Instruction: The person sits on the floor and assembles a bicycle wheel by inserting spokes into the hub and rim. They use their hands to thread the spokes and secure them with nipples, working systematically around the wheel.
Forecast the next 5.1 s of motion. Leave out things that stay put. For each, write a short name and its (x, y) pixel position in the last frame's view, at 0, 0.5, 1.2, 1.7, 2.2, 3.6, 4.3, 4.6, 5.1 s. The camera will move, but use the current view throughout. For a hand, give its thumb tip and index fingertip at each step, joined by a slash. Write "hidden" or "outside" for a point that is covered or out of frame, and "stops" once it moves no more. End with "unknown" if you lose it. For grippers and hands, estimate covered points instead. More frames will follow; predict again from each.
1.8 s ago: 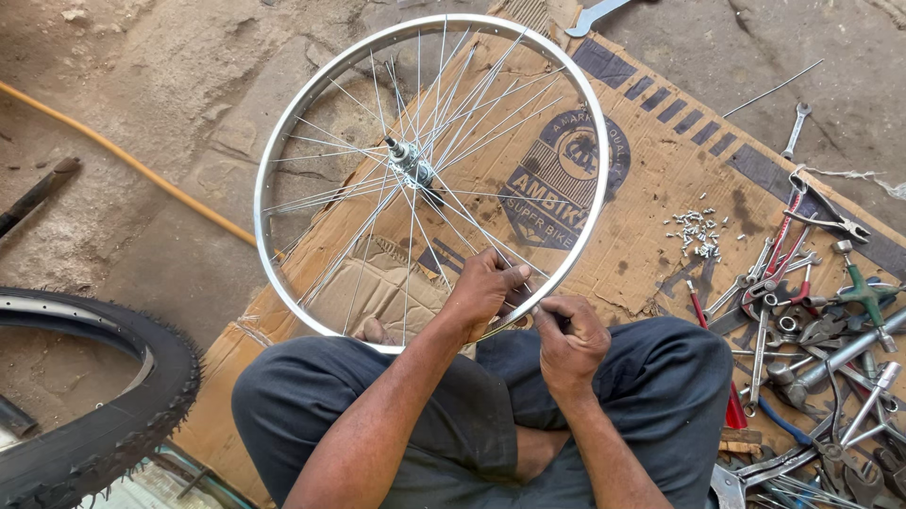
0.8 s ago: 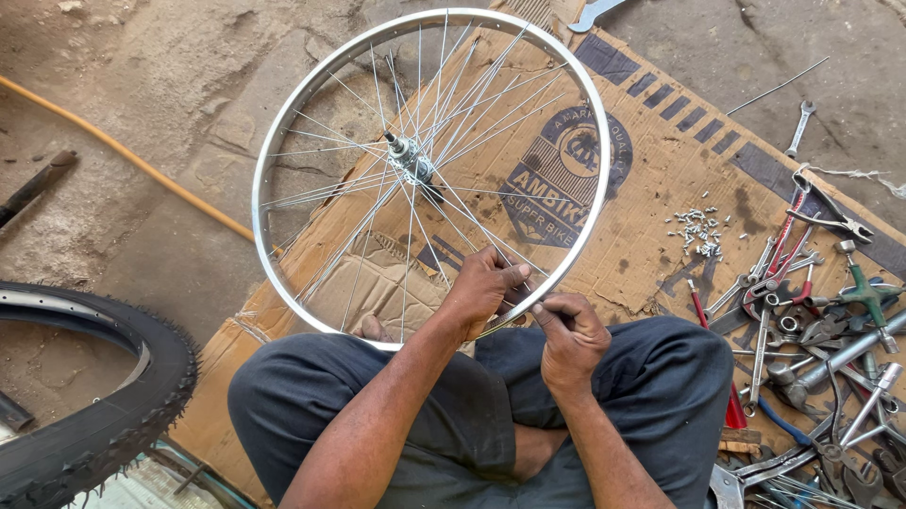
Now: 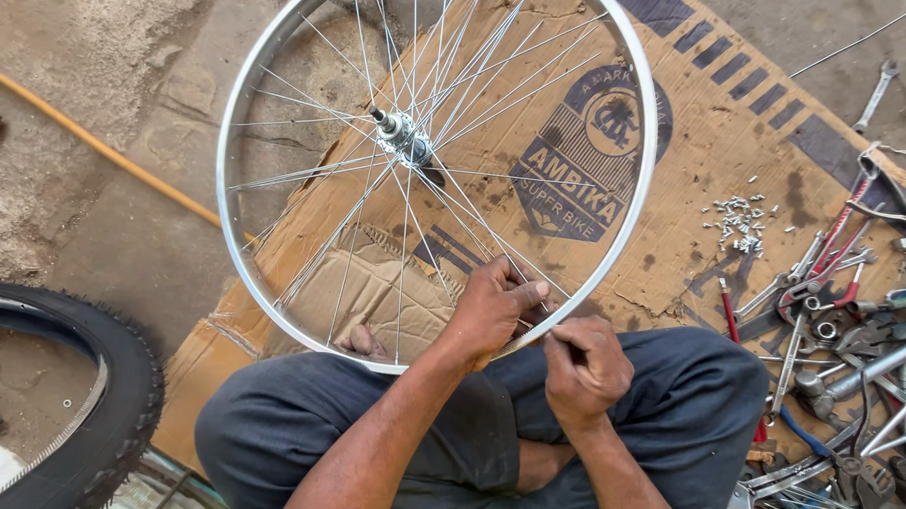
silver spoked bicycle wheel: (430, 161) (430, 159) (427, 166) (426, 168) (428, 165) (446, 171) stops
left hand: (542, 283)/(537, 284) (544, 283)/(538, 284) (543, 307)/(547, 300) (555, 302)/(553, 295) (541, 292)/(529, 297) (572, 308)/(552, 325) (565, 288)/(562, 312) (564, 321)/(568, 315) (570, 317)/(570, 312)
right hand: (551, 327)/(561, 330) (552, 322)/(578, 312) (551, 319)/(565, 306) (549, 321)/(563, 307) (550, 318)/(563, 306) (568, 342)/(582, 319) stops

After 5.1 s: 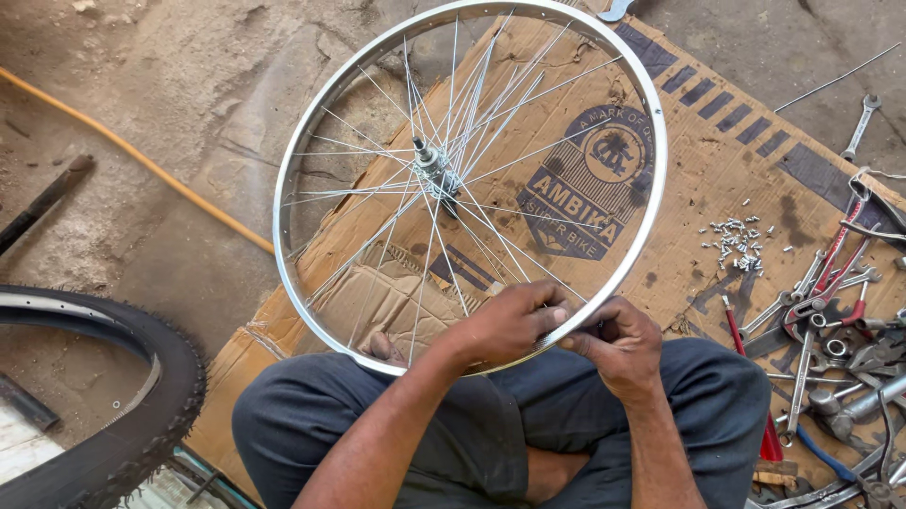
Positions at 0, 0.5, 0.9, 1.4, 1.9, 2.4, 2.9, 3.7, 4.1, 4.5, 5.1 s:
left hand: (567, 311)/(568, 309) (544, 320)/(529, 322) (491, 331)/(491, 335) (521, 315)/(515, 315) (544, 314)/(539, 317) (551, 302)/(545, 302) (551, 301)/(543, 301) (550, 301)/(540, 300) (550, 310)/(531, 317) (558, 325)/(548, 323) (566, 315)/(543, 332)
right hand: (568, 339)/(584, 323) (592, 315)/(594, 311) (609, 277)/(616, 279) (591, 287)/(600, 282) (648, 299)/(651, 285) (592, 341)/(596, 323) (572, 342)/(578, 339) (562, 339)/(572, 338) (565, 337)/(581, 331) stops

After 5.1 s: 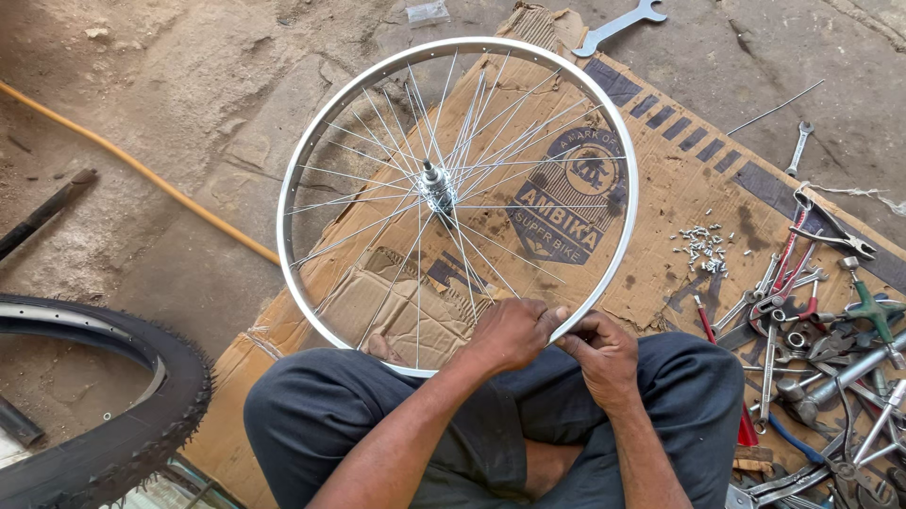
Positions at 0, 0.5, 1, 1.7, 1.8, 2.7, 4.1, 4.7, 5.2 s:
silver spoked bicycle wheel: (453, 204) (454, 199) (455, 205) (463, 210) (465, 208) (470, 210) stops
left hand: (554, 316)/(533, 334) (557, 316)/(556, 318) (561, 316)/(541, 326) (531, 358)/(531, 355) (531, 356)/(529, 354) (535, 362)/(534, 359) (542, 366)/(540, 374) (545, 361)/(540, 364) (544, 362)/(536, 367)
right hand: (560, 338)/(565, 329) (564, 334)/(569, 325) (599, 319)/(609, 287) (533, 147)/(539, 143) (515, 103)/(519, 98) (494, 33)/(475, 29) (501, 47)/(484, 34) (497, 48)/(485, 35) (496, 49)/(482, 42)

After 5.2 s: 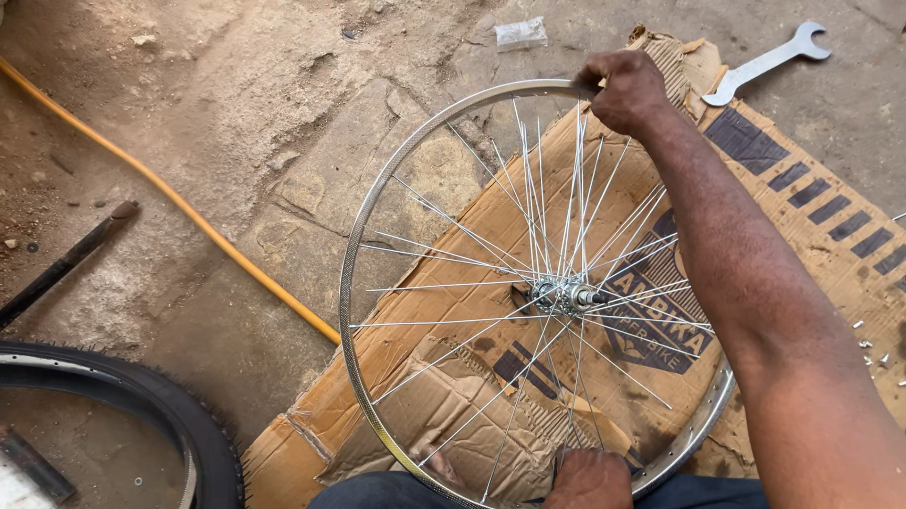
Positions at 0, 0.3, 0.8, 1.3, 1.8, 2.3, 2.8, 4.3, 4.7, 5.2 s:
left hand: (615, 481)/(604, 480) (621, 498)/(610, 480) (617, 488)/(609, 477) (618, 479)/(611, 464) (614, 489)/(609, 482) (596, 503)/(592, 493) (373, 256)/(351, 224) (444, 130)/(437, 113) (431, 131)/(439, 111) (419, 127)/(427, 119)
right hand: (599, 96)/(582, 87) (597, 102)/(585, 91) (511, 95)/(509, 85) (519, 119)/(510, 93) (587, 198)/(607, 203) (601, 405)/(599, 399) (580, 418)/(586, 414) (575, 413)/(575, 411) stops

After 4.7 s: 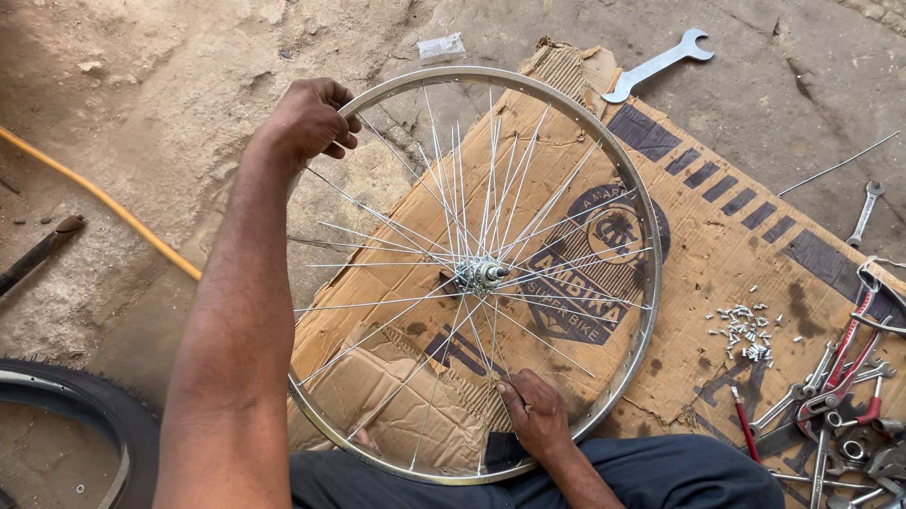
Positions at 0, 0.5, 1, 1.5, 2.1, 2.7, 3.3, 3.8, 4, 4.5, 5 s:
silver spoked bicycle wheel: (473, 274) (465, 276) (460, 272) (451, 275) (462, 284) (472, 277) (450, 287) (459, 269) (458, 265) (467, 289) (476, 284)
left hand: (346, 128)/(354, 111) (338, 126)/(347, 120) (415, 84)/(410, 84) (409, 95)/(398, 94) (303, 197)/(301, 162) (288, 317)/(272, 282) (512, 426)/(520, 415) (498, 417)/(502, 405) (501, 441)/(502, 436) (513, 453)/(494, 446) (536, 429)/(543, 414)
right hand: (502, 384)/(504, 383) (500, 386)/(503, 383) (497, 385)/(500, 384) (497, 384)/(499, 379) (503, 383)/(504, 381) (511, 376)/(515, 370) (632, 375)/(628, 360) (666, 343)/(657, 341) (662, 342)/(656, 341) (663, 355)/(657, 349) (648, 353)/(639, 349)

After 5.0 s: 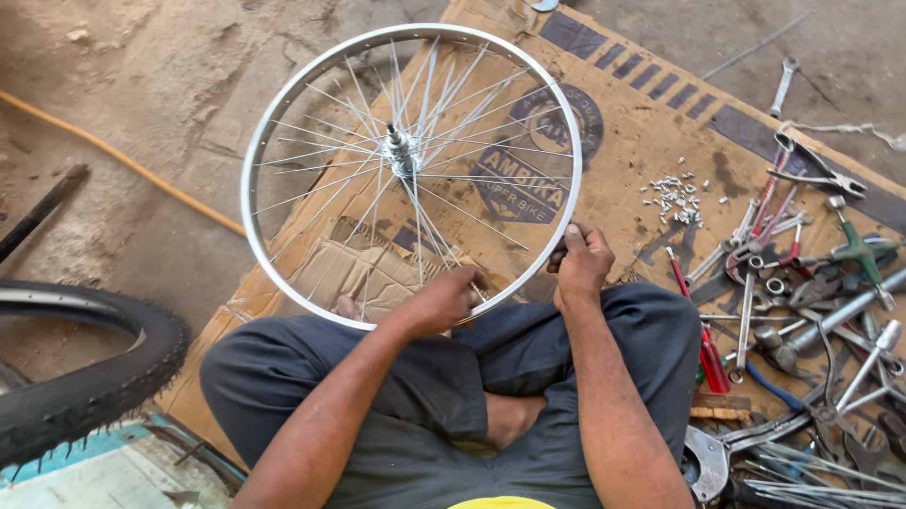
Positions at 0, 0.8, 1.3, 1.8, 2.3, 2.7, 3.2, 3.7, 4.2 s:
silver spoked bicycle wheel: (411, 174) (411, 177) (411, 177) (408, 189) (396, 179) (385, 149) (394, 179) stops
left hand: (473, 298)/(481, 288) (485, 293)/(483, 295) (494, 289)/(488, 294) (475, 283)/(462, 268) (426, 123)/(426, 126) (448, 149)/(444, 139) (454, 195)/(457, 188) (468, 203)/(468, 206) (451, 166)/(452, 163)
right hand: (572, 227)/(564, 225) (573, 224)/(569, 220) (578, 220)/(575, 215) (581, 216)/(578, 210) (563, 222)/(568, 219) (524, 261)/(526, 258) (572, 247)/(570, 244) (555, 236)/(554, 233) (554, 240)/(551, 238)

